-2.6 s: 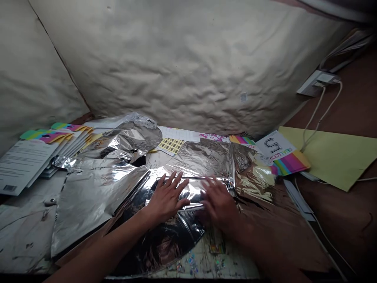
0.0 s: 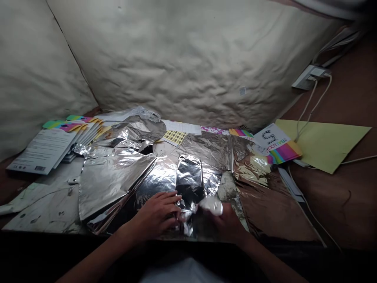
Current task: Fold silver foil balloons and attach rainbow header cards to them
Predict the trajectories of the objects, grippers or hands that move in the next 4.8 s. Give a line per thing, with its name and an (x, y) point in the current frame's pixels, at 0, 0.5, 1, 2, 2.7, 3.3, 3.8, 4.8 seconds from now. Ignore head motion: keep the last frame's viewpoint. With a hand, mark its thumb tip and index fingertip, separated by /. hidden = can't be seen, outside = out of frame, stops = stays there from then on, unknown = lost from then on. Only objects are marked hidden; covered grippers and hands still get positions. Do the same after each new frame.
silver foil balloon: (191, 193) (191, 185) (197, 200) (196, 190) (188, 187) (188, 191) (181, 194) (188, 186)
left hand: (177, 220)/(182, 216) (180, 192)/(177, 190) (181, 209)/(194, 196) (185, 198)/(185, 200) (177, 185)/(171, 167) (182, 197)/(183, 177) (177, 201)/(183, 176) unknown
right hand: (205, 209)/(203, 215) (201, 191)/(202, 180) (206, 221)/(214, 194) (206, 191)/(203, 193) (196, 189)/(204, 170) (193, 188)/(192, 170) (182, 198)/(182, 176) (229, 155)/(227, 149)

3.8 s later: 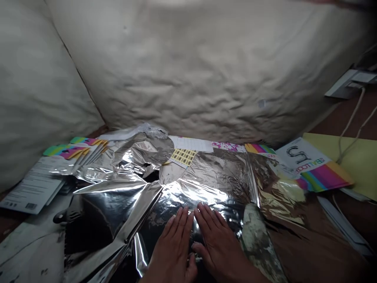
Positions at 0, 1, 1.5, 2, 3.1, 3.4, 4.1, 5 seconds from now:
silver foil balloon: (193, 240) (203, 231) (203, 231) (203, 231) (203, 231) (203, 231) (203, 231) (249, 219)
rainbow balloon card sleeve: (309, 165) (309, 165) (309, 165) (303, 121) (163, 161) (186, 151) (175, 181) (189, 206)
right hand: (195, 246)/(193, 212) (251, 183)/(249, 174) (279, 149)/(283, 149) (334, 113)/(330, 116) (190, 174)/(187, 169) (200, 167)/(199, 164) (208, 202)/(203, 184) (280, 248)/(271, 239)

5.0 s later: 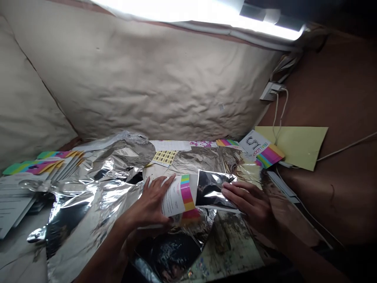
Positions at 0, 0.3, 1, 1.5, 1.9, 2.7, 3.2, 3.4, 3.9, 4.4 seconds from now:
silver foil balloon: (217, 191) (214, 188) (195, 175) hidden hidden hidden hidden hidden hidden hidden
rainbow balloon card sleeve: (174, 197) (173, 199) (166, 184) (160, 180) (180, 190) (182, 235) (185, 234) (186, 235) (181, 236) (180, 242)
left hand: (169, 219)/(175, 176) (169, 224)/(176, 177) (174, 199)/(172, 170) (174, 194)/(162, 166) (178, 195)/(158, 165) (170, 196)/(170, 193) (169, 196)/(172, 193) (173, 198)/(179, 196) (176, 199)/(183, 197) (172, 206)/(182, 206)
right hand: (234, 202)/(225, 194) (230, 195)/(219, 191) (210, 178)/(202, 169) (173, 183)/(175, 170) (191, 174)/(204, 152) (184, 193)/(185, 192) (181, 193)/(183, 194) (182, 193)/(184, 196) (184, 208)/(183, 204) (185, 204)/(186, 206)

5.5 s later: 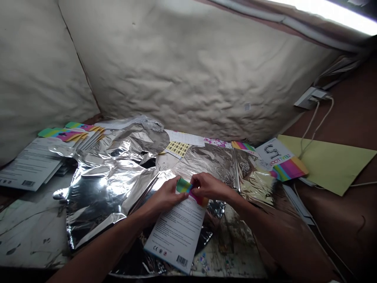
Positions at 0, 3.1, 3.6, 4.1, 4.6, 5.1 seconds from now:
rainbow balloon card sleeve: (177, 226) (36, 145) hidden hidden hidden hidden
stack of rainbow balloon packets: (44, 156) (64, 140) (65, 140) (64, 138) (190, 186) (202, 184)
rainbow balloon packet: hidden hidden hidden hidden (212, 214) (228, 204)
rainbow balloon packet: hidden hidden hidden hidden (211, 182) (234, 179)
left hand: (190, 194)/(186, 190) (32, 140)/(44, 152) (43, 144)/(47, 150) unknown

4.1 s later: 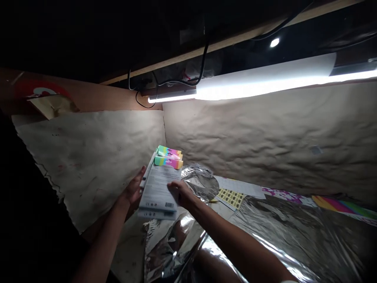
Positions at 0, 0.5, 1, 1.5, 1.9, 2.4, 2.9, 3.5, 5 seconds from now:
stack of rainbow balloon packets: (161, 182) (249, 247) (260, 247) (214, 229) stops
rainbow balloon packet: hidden hidden hidden (287, 260) outside outside stops
rainbow balloon packet: hidden hidden hidden hidden (283, 229) (284, 225) (269, 210) stops
rainbow balloon packet: hidden (287, 256) (335, 265) outside hidden hidden hidden hidden hidden
yellow sticker sheet: hidden outside outside outside outside outside outside outside (303, 239)
right hand: (168, 186)/(166, 181) (290, 246)/(284, 236) (340, 258)/(336, 249) outside outside outside unknown

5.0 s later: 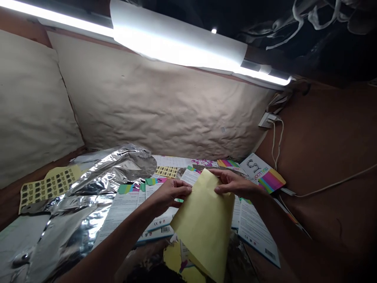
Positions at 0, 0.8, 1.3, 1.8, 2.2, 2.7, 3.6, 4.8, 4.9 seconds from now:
yellow sticker sheet: (204, 222) (199, 219) (201, 218) (164, 175) (164, 172) (164, 172) (167, 173) stops
left hand: (195, 190)/(194, 193) (193, 182)/(193, 186) (195, 188)/(192, 190) (149, 155)/(144, 156) (149, 156)/(145, 158) (150, 155)/(146, 159) (153, 158)/(149, 160) (164, 169)/(162, 168) (165, 171)/(163, 169)
right hand: (216, 192)/(200, 174) (195, 185)/(188, 181) (199, 180)/(197, 182) (201, 170)/(200, 171) (199, 172)/(198, 172) (198, 173)/(197, 174) (197, 176)/(195, 176) (179, 158)/(176, 155) (172, 169)/(169, 168)

